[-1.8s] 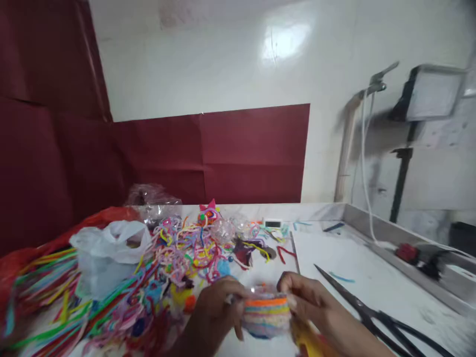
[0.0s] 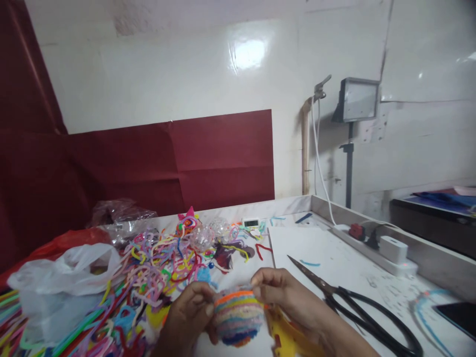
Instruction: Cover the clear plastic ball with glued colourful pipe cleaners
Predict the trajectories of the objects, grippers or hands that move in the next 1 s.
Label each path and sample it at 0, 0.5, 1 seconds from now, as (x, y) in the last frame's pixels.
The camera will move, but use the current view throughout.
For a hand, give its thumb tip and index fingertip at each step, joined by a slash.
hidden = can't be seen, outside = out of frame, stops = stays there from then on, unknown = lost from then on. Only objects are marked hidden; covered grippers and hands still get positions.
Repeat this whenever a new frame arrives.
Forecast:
clear plastic ball wrapped in colourful pipe cleaners: (238, 315) (242, 318) (252, 313)
left hand: (218, 301)/(212, 298) (215, 304)/(210, 285) (226, 299)/(232, 294)
right hand: (252, 292)/(252, 291) (256, 291)/(258, 292) (266, 283)/(265, 283)

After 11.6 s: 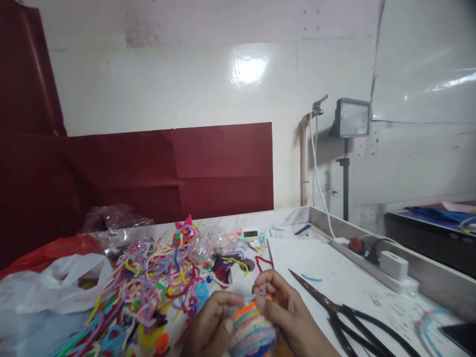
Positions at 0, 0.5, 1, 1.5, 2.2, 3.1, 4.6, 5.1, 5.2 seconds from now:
right hand: (257, 297)/(259, 288) (260, 298)/(260, 288) (262, 300)/(262, 288) (265, 299)/(268, 285) (264, 302)/(268, 288) (263, 303)/(266, 289) (261, 310)/(263, 312) stops

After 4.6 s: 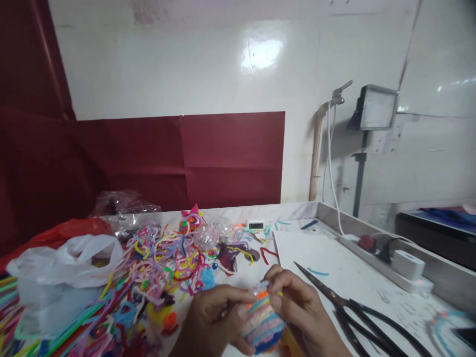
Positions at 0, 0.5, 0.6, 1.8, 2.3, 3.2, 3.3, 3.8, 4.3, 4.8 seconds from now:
clear plastic ball wrapped in colourful pipe cleaners: (262, 319) (261, 320) (261, 320) (256, 317) (256, 314) (253, 302) (252, 303) (251, 306) (252, 310) (252, 311)
left hand: (253, 307)/(257, 303) (251, 305)/(257, 301) (252, 307)/(257, 300) (249, 304)/(243, 279) (245, 303)/(239, 274) (244, 301)/(236, 273) (244, 301)/(235, 272) (241, 307)/(237, 273) stops
right hand: (271, 297)/(273, 299) (273, 298)/(274, 298) (273, 298)/(274, 298) (267, 303)/(267, 302) (271, 290)/(266, 281) (272, 279)/(267, 269) (273, 276)/(267, 275) (273, 287)/(264, 292) (275, 299)/(269, 310) (272, 292)/(269, 307)

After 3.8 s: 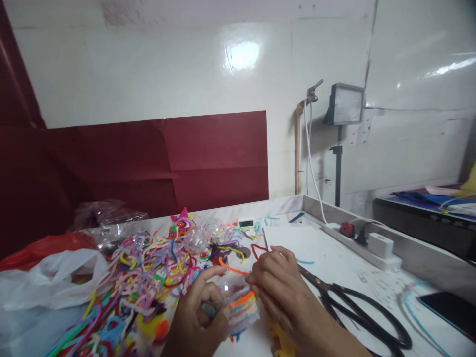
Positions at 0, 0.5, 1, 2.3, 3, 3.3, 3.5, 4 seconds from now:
clear plastic ball wrapped in colourful pipe cleaners: (237, 304) (238, 308) (239, 309) (237, 309) (240, 305) (230, 293) (228, 289) (228, 289)
left hand: (228, 306)/(224, 273) (229, 309)/(227, 277) (230, 309)/(226, 276) (231, 309)/(227, 275) (230, 309)/(223, 271) (222, 289)/(212, 264) (220, 285)/(210, 263) (227, 283)/(221, 272)
right hand: (257, 283)/(249, 289) (258, 294)/(255, 305) (257, 288)/(255, 302) (256, 292)/(251, 305) (266, 270)/(266, 283) (259, 301)/(262, 324) (252, 341)/outside (250, 310)/(228, 291)

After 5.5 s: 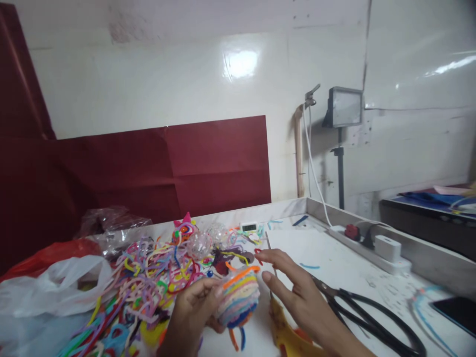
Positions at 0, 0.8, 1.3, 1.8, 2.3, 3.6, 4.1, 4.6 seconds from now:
clear plastic ball wrapped in colourful pipe cleaners: (237, 297) (247, 311) (249, 319) (250, 322) (232, 304) (249, 338) (243, 343) (239, 352)
left hand: (228, 284)/(227, 290) (224, 295)/(227, 307) (236, 292)/(238, 303) (245, 298)/(242, 315) (223, 287)/(225, 296) unknown
right hand: (265, 273)/(256, 261) (270, 325)/(256, 266) (268, 330)/(254, 271) (264, 336)/(248, 277) (281, 295)/(269, 286) (245, 310)/(256, 307) (243, 308)/(250, 306) (242, 308)/(246, 307)

